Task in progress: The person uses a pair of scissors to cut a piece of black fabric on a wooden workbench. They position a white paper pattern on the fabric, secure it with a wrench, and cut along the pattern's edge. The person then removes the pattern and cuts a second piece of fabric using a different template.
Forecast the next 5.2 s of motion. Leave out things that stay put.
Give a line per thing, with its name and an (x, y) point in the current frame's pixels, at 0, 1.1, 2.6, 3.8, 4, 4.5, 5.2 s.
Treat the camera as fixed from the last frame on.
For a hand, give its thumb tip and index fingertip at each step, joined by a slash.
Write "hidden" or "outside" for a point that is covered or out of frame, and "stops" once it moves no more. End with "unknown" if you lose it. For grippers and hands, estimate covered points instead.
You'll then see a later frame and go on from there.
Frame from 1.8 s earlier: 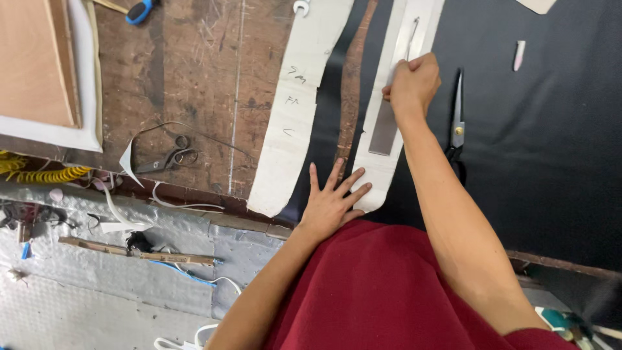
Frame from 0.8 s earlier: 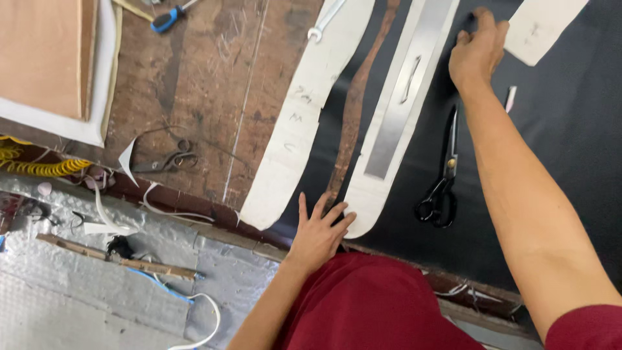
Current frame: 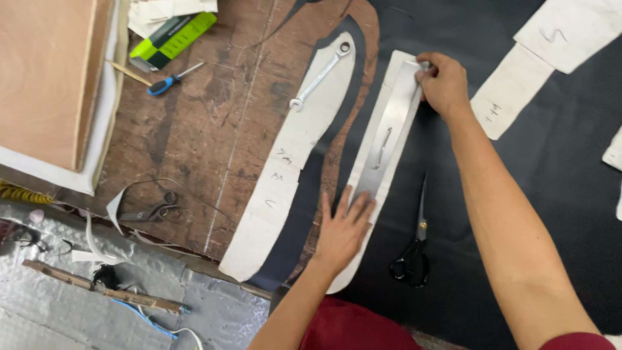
white chalk stick: (476, 185) (476, 185) (476, 185) (476, 185) (476, 185) (476, 185) (438, 190)
curved white paper pattern: (289, 160) (289, 160) (289, 160) (286, 157) (265, 159) (249, 162) (227, 142)
cut black fabric piece: (307, 190) (307, 190) (307, 190) (307, 190) (307, 190) (307, 190) (316, 161)
long narrow white paper pattern: (379, 167) (377, 161) (391, 153) (321, 213) (327, 191) (319, 212) (319, 212)
left hand: (368, 227)/(374, 203) (355, 226)/(358, 201) (336, 289)/(344, 269) (277, 168)/(271, 139) (262, 150)/(263, 134) (248, 229)/(264, 219) (273, 236)/(289, 204)
right hand: (422, 76)/(421, 57) (427, 62)/(425, 53) (453, 64)/(452, 64) (300, 297)/(303, 286) (332, 273)/(337, 263) (499, 190)/(529, 185) (441, 191)/(441, 187)

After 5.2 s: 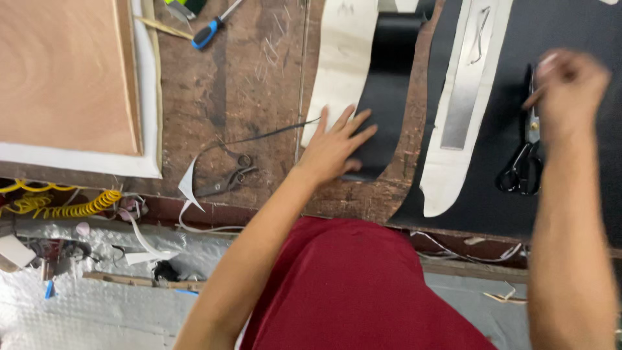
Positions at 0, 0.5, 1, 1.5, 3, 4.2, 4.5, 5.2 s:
white chalk stick: (547, 62) (371, 168) (356, 166) (353, 162) (357, 188) (400, 187) (390, 207) (458, 223)
curved white paper pattern: (347, 29) (326, 63) (326, 63) (326, 63) (326, 63) (326, 63) (326, 63) (382, 46)
cut black fabric piece: (391, 78) (377, 88) stops
left hand: (355, 170)/(373, 127) (346, 182)/(369, 129) (345, 183)/(367, 130) (346, 182)/(368, 129) (346, 185)/(367, 130) (348, 182)/(371, 135) (309, 70)/(316, 42) outside
right hand: (546, 64)/(544, 62) (376, 166)/(372, 165) (369, 154)/(367, 146) (364, 158)/(366, 155) (365, 184)/(368, 185) (402, 185)/(401, 182) (383, 193)/(382, 202) (429, 207)/(419, 208)

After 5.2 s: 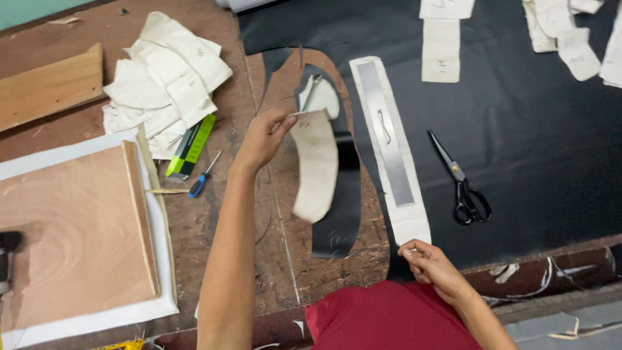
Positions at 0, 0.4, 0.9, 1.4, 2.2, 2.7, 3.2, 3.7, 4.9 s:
white chalk stick: (414, 252) (431, 209) hidden hidden hidden hidden hidden (532, 218) (499, 186)
curved white paper pattern: (316, 146) (314, 159) (323, 186) (193, 90) (185, 83) stops
cut black fabric piece: (344, 170) (344, 170) (344, 170) (344, 170) (326, 114) (460, 153) (503, 160) (489, 153) (483, 148)
left hand: (294, 120)/(292, 118) (327, 201)/(328, 187) (318, 215)/(278, 163) (183, 113)/(151, 84) (306, 108)/(307, 103) (435, 107)/(443, 99) (484, 135)/(478, 112) (480, 215)/(482, 173) (480, 217)/(482, 172)
right hand: (406, 251)/(400, 256) (407, 220)/(409, 178) (379, 166)/(371, 172) (367, 243)/(357, 247) (376, 252)/(372, 252) (441, 228)/(443, 204) (525, 222)/(526, 214) (536, 210)/(533, 215) (490, 183)/(494, 185)

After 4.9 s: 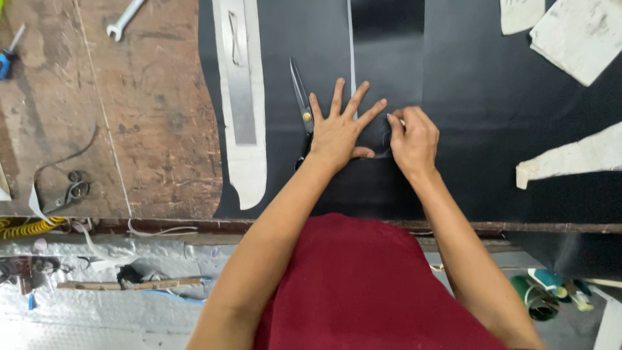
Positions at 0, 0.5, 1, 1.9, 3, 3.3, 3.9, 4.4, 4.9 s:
white chalk stick: (401, 122) hidden hidden hidden (467, 123) (473, 81) (448, 114) (377, 100) hidden
cut black fabric piece: (389, 63) (389, 63) (389, 63) (389, 63) (404, 93) (407, 93) (388, 151) outside hidden
left hand: (371, 159)/(386, 100) (370, 159)/(388, 100) (372, 164)/(388, 105) (362, 169)/(376, 111) (400, 154)/(367, 121) (393, 166)/(379, 143) (382, 171)/(349, 121) outside (158, 137)/(150, 128)
right hand: (391, 117)/(396, 120) (396, 115)/(404, 119) (412, 119)/(421, 122) (439, 150)/(438, 142) (460, 110)/(459, 102) (446, 80)/(458, 84) (417, 118)/(407, 104) (355, 96)/(353, 88) (364, 122)/(364, 108)

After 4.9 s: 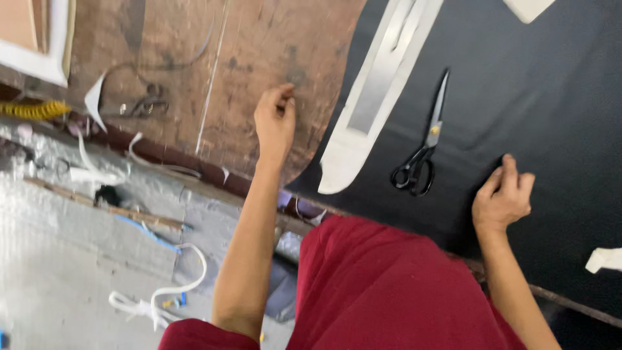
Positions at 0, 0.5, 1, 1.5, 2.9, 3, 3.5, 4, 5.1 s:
long narrow white paper pattern: (380, 78) (380, 78) (380, 78) (380, 78) (380, 78) (380, 78) (380, 78) (380, 78) (371, 118)
left hand: (291, 97)/(289, 85) (317, 201)/(319, 175) (274, 190)/(268, 177) (277, 192)/(269, 176) (268, 180)/(255, 165) (273, 183)/(260, 167) (272, 190)/(260, 171) (288, 138)/(287, 129) outside
right hand: (500, 174)/(507, 161) (498, 171)/(501, 160) (498, 170)/(503, 161) (499, 170)/(506, 159) (499, 169)/(504, 157) (506, 168)/(513, 155) (505, 171)/(512, 159) (504, 144)/(513, 138) outside

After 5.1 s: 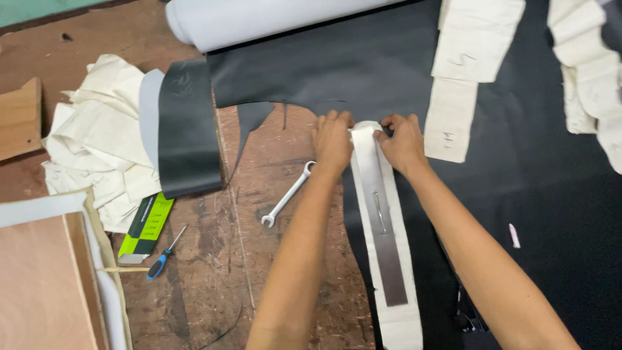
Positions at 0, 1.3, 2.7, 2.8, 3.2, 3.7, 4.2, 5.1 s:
large black-handled scissors: (459, 287) (459, 287) outside outside outside outside outside outside
long narrow white paper pattern: (386, 238) (375, 257) stops
left hand: (348, 138)/(350, 123) (340, 162)/(334, 159) outside outside outside outside outside outside
right hand: (380, 135)/(387, 125) (419, 178)/(419, 175) outside outside outside outside outside outside

